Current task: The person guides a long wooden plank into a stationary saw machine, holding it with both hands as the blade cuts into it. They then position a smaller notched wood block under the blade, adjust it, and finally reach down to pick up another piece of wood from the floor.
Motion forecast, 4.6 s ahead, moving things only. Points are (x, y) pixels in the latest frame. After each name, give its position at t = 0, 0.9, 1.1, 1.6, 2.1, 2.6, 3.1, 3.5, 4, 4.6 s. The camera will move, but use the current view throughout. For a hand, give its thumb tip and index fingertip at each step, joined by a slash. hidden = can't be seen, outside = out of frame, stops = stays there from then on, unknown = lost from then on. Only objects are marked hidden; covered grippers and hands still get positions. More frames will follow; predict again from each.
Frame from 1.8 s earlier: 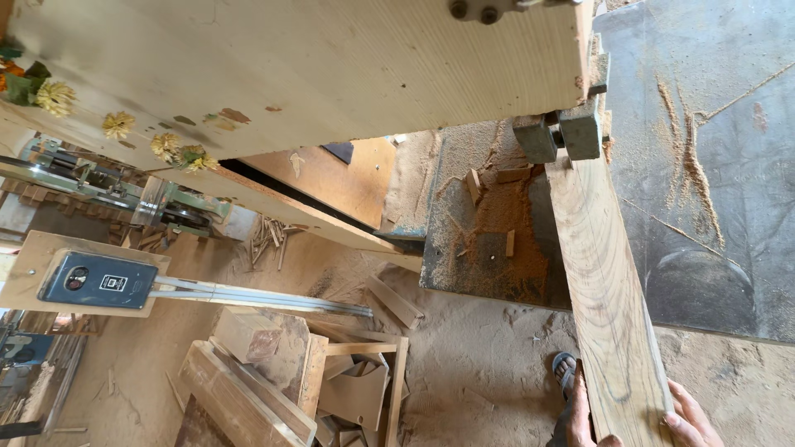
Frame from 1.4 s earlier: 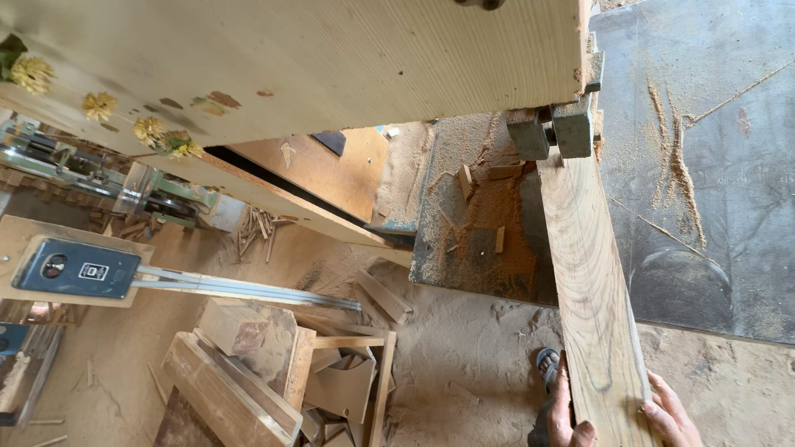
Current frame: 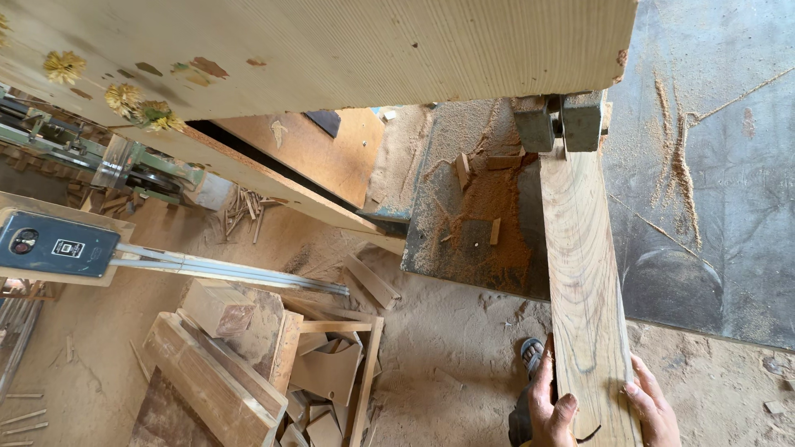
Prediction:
long wooden plank with black mark: (581, 273) (584, 267) (583, 264) (582, 260) (581, 257) (582, 254) (583, 251) (583, 249) stops
left hand: (571, 395)/(554, 334) (571, 385)/(554, 325) (570, 383)/(554, 324) (571, 377)/(555, 319) (572, 373)/(556, 316) (573, 368)/(557, 311) (570, 363)/(555, 310) (571, 358)/(553, 307) (570, 354)/(551, 302) (568, 349)/(551, 297)
right hand: (631, 381)/(633, 360) (632, 373)/(632, 353) (632, 371)/(632, 351) (632, 367)/(633, 348) (632, 364)/(632, 346) (635, 362)/(634, 342) (634, 359)/(632, 336) (632, 355)/(632, 334) (633, 351)/(631, 329) (634, 346)/(631, 324)

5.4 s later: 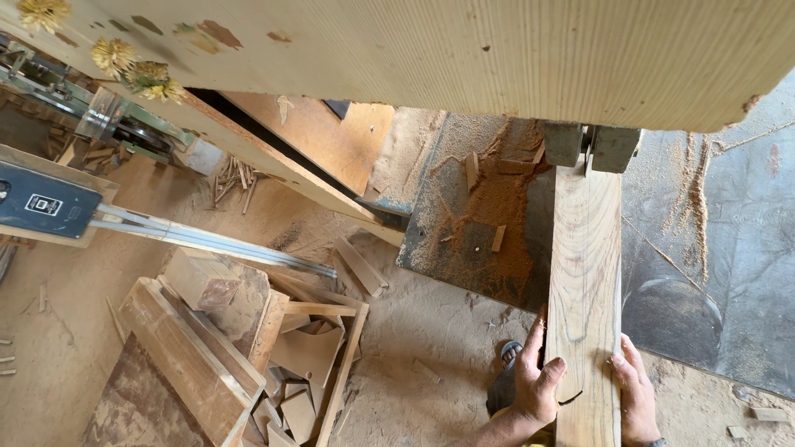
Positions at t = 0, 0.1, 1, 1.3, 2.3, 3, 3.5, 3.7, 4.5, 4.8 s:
long wooden plank with black mark: (586, 255) (587, 254) (586, 251) (585, 249) (584, 245) (584, 242) (586, 240) (586, 240) (587, 236) (587, 232)
left hand: (561, 361)/(549, 304) (562, 359)/(548, 303) (563, 351)/(553, 295) (565, 348)/(553, 292) (565, 338)/(553, 284) (562, 329)/(553, 279) (562, 324)/(554, 275) (562, 324)/(553, 275) (562, 311)/(550, 264) (561, 306)/(550, 260)
right hand: (619, 358)/(617, 336) (620, 358)/(618, 337) (619, 349)/(615, 328) (619, 346)/(616, 327) (619, 339)/(612, 328) (621, 333)/(609, 324) (621, 324)/(603, 302) (621, 319)/(601, 298) (624, 309)/(604, 289) (623, 304)/(604, 283)

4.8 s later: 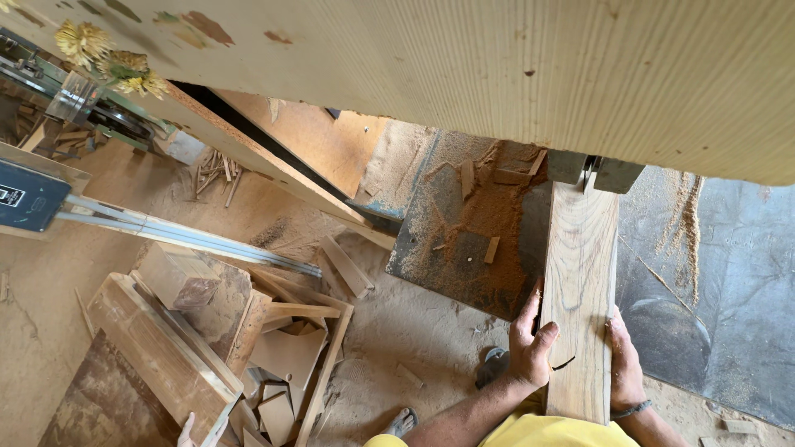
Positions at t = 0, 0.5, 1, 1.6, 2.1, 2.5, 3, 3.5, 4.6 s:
left hand: (555, 325)/(544, 276) (558, 321)/(544, 270) (549, 333)/(541, 284) (539, 313)/(536, 276) (536, 308)/(535, 274) (534, 304)/(535, 272) (533, 301)/(534, 269) stops
right hand: (613, 322)/(595, 299) (616, 316)/(597, 294) (617, 318)/(594, 303) (606, 329)/(592, 300) (589, 358)/(602, 332) (586, 355)/(602, 328) (582, 350)/(602, 323) stops

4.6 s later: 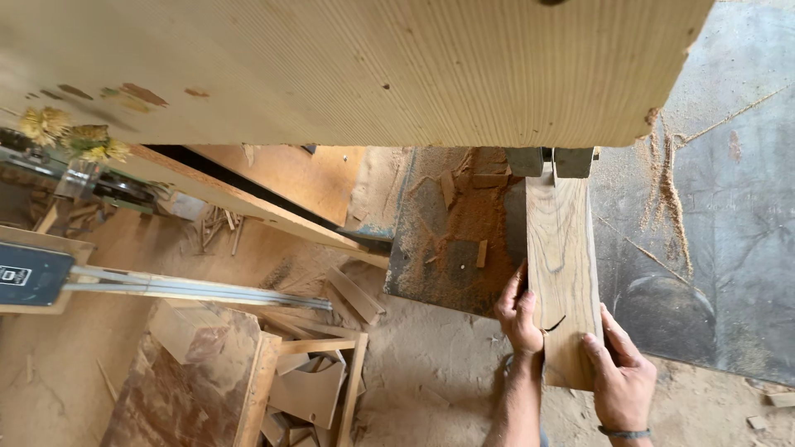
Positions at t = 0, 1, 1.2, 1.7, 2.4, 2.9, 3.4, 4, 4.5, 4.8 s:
long wooden plank with black mark: (559, 226) (561, 222) (560, 222) (562, 219) (561, 216) (562, 213) (562, 210) stops
left hand: (529, 295)/(526, 261) (528, 280)/(526, 249) (529, 278)/(526, 247) (529, 271)/(526, 242) (529, 264)/(527, 235) (529, 258)/(527, 232) (533, 259)/(529, 231) (528, 249)/(526, 225) (528, 243)/(525, 218) (529, 241)/(526, 217)
right hand: (588, 338)/(603, 310) (591, 321)/(605, 294) (591, 320)/(605, 293) (593, 313)/(605, 286) (591, 305)/(604, 279) (591, 299)/(603, 274) (592, 303)/(604, 274) (591, 295)/(603, 266) (590, 286)/(603, 258) (590, 284)/(603, 257)

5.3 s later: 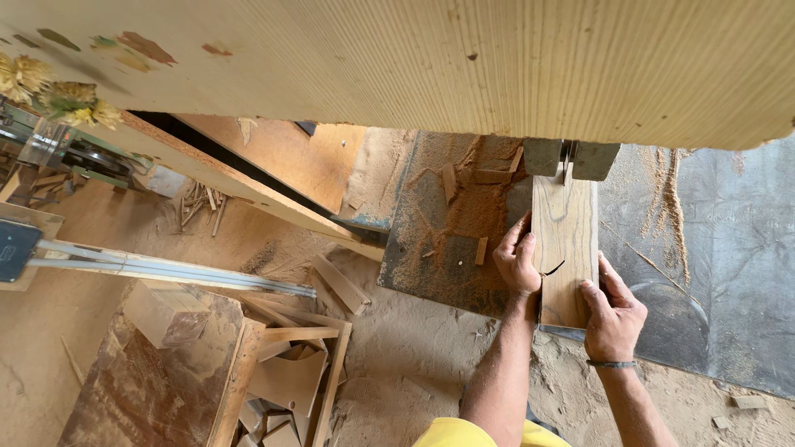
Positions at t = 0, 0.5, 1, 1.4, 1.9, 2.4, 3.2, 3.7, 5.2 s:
long wooden plank with black mark: (564, 205) (565, 202) (566, 200) (570, 198) (572, 191) (580, 189) (576, 190) (576, 190) (582, 192)
left hand: (529, 236)/(528, 213) (530, 232)/(529, 208) (529, 226)/(530, 204) (531, 223)/(533, 202) (543, 233)/(540, 209) (553, 222)/(544, 200) (547, 217)/(542, 195) (544, 213)/(541, 191) (546, 204)/(542, 183)
right hand: (588, 283)/(601, 256) (588, 278)/(603, 251) (590, 273)/(603, 246) (596, 269)/(606, 241) (611, 280)/(616, 250) (615, 271)/(620, 237) (609, 265)/(611, 228) (609, 260)/(613, 225) unknown

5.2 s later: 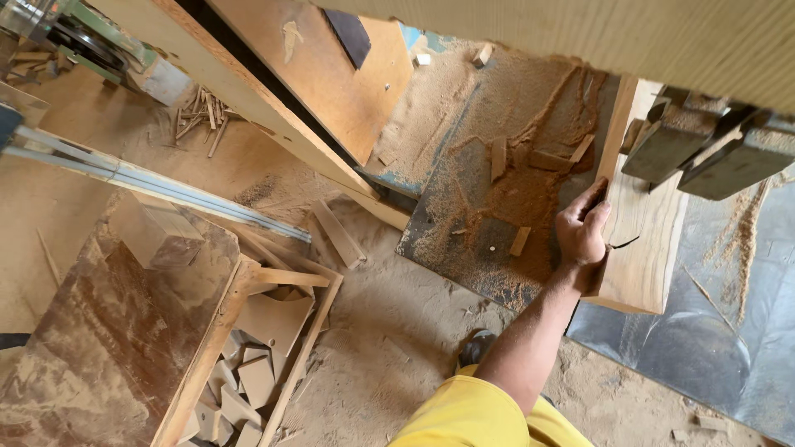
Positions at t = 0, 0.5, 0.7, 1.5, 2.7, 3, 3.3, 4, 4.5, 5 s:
long wooden plank with black mark: (648, 201) (645, 206) (647, 206) (630, 214) (624, 213) (624, 208) (623, 206) (621, 204) (618, 205) (607, 225)
left hand: (604, 206)/(602, 181) (604, 205)/(603, 179) (603, 205)/(603, 180) (592, 204)/(594, 178) (586, 193)/(588, 170) (586, 189)/(589, 167) (584, 182)/(588, 165) (583, 175)/(589, 160) (583, 172)/(592, 159) (571, 184)/(585, 168)

